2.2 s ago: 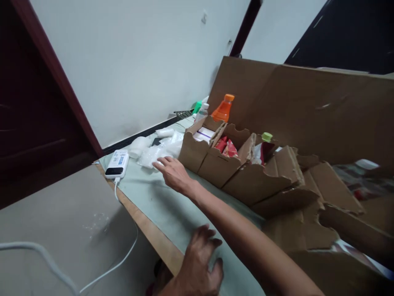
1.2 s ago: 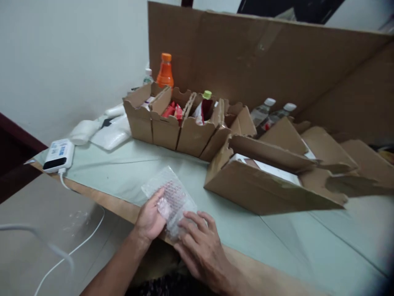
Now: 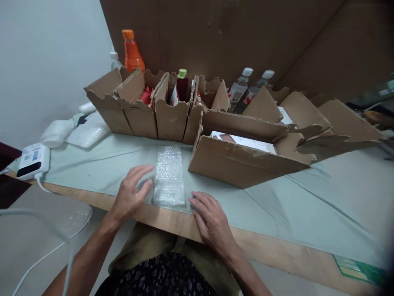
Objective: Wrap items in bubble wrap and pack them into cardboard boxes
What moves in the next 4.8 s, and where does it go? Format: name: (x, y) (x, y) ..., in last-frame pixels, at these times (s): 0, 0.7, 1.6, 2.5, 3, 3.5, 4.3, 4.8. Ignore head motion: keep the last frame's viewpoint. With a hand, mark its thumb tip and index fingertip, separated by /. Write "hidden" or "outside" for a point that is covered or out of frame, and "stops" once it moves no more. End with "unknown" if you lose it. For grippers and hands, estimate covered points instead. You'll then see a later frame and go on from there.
clear bubble wrap strip: (169, 175) (169, 177) (172, 182) (173, 181) (154, 193) (116, 180) (117, 180) (96, 183)
clear bubble wrap strip: (58, 132) (58, 132) (58, 132) (58, 132) (58, 132) (58, 132) (55, 118) (154, 161)
left hand: (152, 178)/(155, 166) (157, 194)/(162, 184) (159, 199)/(167, 190) (163, 196)/(167, 189) (145, 193)/(155, 182) (105, 182)/(117, 181) (109, 183)/(122, 182) (83, 181)/(85, 181)
right hand: (199, 208)/(187, 200) (183, 195)/(178, 191) (181, 197)/(172, 193) (187, 196)/(181, 188) (166, 200)/(159, 196) (111, 147)/(105, 148) (60, 113)/(50, 104) (171, 158)/(170, 151)

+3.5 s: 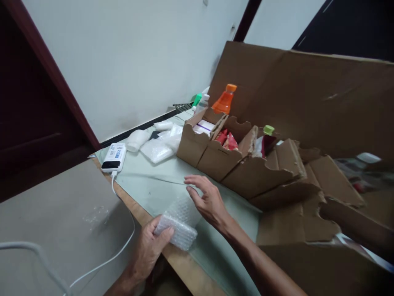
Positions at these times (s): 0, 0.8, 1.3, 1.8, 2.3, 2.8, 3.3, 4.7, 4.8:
clear bubble wrap strip: (179, 224) (178, 223) (152, 211) (149, 189) (147, 172) stops
clear bubble wrap strip: (138, 139) (151, 137) (231, 226) (248, 246) (261, 274) (240, 272) (232, 260) hidden hidden
stack of bubble wrap sheets: (162, 147) (162, 147) (162, 147) (162, 147) (162, 147) (162, 147) (162, 147) (177, 120) (174, 121)
left hand: (174, 226)/(177, 224) (174, 226)/(180, 226) (153, 212)/(149, 207) unknown
right hand: (189, 186)/(182, 184) (161, 139)/(157, 128) (261, 240)/(254, 225) (277, 275)/(270, 263) outside outside/(262, 274) (256, 292)/(245, 276) (199, 234)/(190, 232) (199, 235)/(189, 234)

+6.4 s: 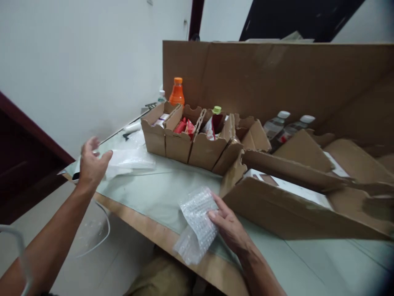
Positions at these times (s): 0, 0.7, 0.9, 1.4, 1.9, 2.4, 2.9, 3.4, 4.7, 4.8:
clear bubble wrap strip: (197, 224) (200, 245) (203, 242) (201, 231) (199, 208) (195, 208) (193, 204) (190, 210) (223, 267) (229, 268)
left hand: (118, 155)/(110, 145) (195, 192)/(190, 173) (198, 182)/(197, 167) (168, 248)/(196, 230) (188, 224)/(188, 208) (185, 242)/(193, 227) (183, 223)/(188, 211) (181, 218)/(186, 209) (210, 266)/(219, 259) (214, 269)/(225, 264)
right hand: (210, 212)/(203, 192) outside/(198, 282) outside/(207, 261) (221, 278)/(206, 268) (230, 260)/(224, 242) (203, 241)/(193, 235) (199, 235)/(191, 227) (198, 234)/(193, 224) (224, 291)/(222, 238) (235, 285)/(227, 257)

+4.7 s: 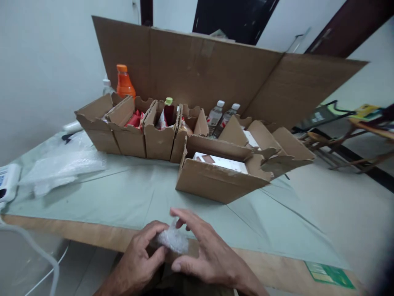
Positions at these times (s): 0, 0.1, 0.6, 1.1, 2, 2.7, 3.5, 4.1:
clear bubble wrap strip: (172, 239) (177, 238) (212, 141) (197, 156) (216, 194) (216, 194) hidden hidden
cardboard box with white carton: (222, 173) (222, 173) (222, 173) (222, 173) (232, 184) (237, 220) (240, 203) (239, 181)
left hand: (163, 243)/(171, 233) (166, 244)/(175, 236) (191, 187)/(180, 161) (191, 190)/(187, 167) (190, 207)/(185, 187) (193, 221)/(189, 195) (203, 203)/(191, 177) (224, 224)/(216, 186)
right hand: (172, 259)/(170, 215) (180, 250)/(174, 229) (228, 147)/(219, 147) (201, 157)/(192, 166) (247, 214)/(246, 212) (247, 264)/(255, 248) (246, 238)/(279, 217) (239, 214)/(243, 212)

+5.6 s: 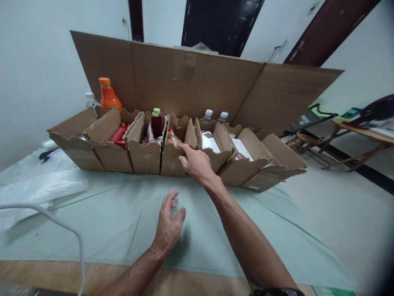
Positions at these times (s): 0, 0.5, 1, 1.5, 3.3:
cardboard box with orange snack bag: (179, 148) (221, 230) (227, 192) (229, 187) (224, 187)
left hand: (181, 207)/(178, 192) (154, 236)/(136, 206) (196, 216)/(186, 188) (194, 217)/(186, 193) (101, 226)/(108, 207)
right hand: (183, 157)/(181, 147) (303, 273)/(313, 240) (257, 224)/(253, 209) (249, 214)/(246, 210) unknown

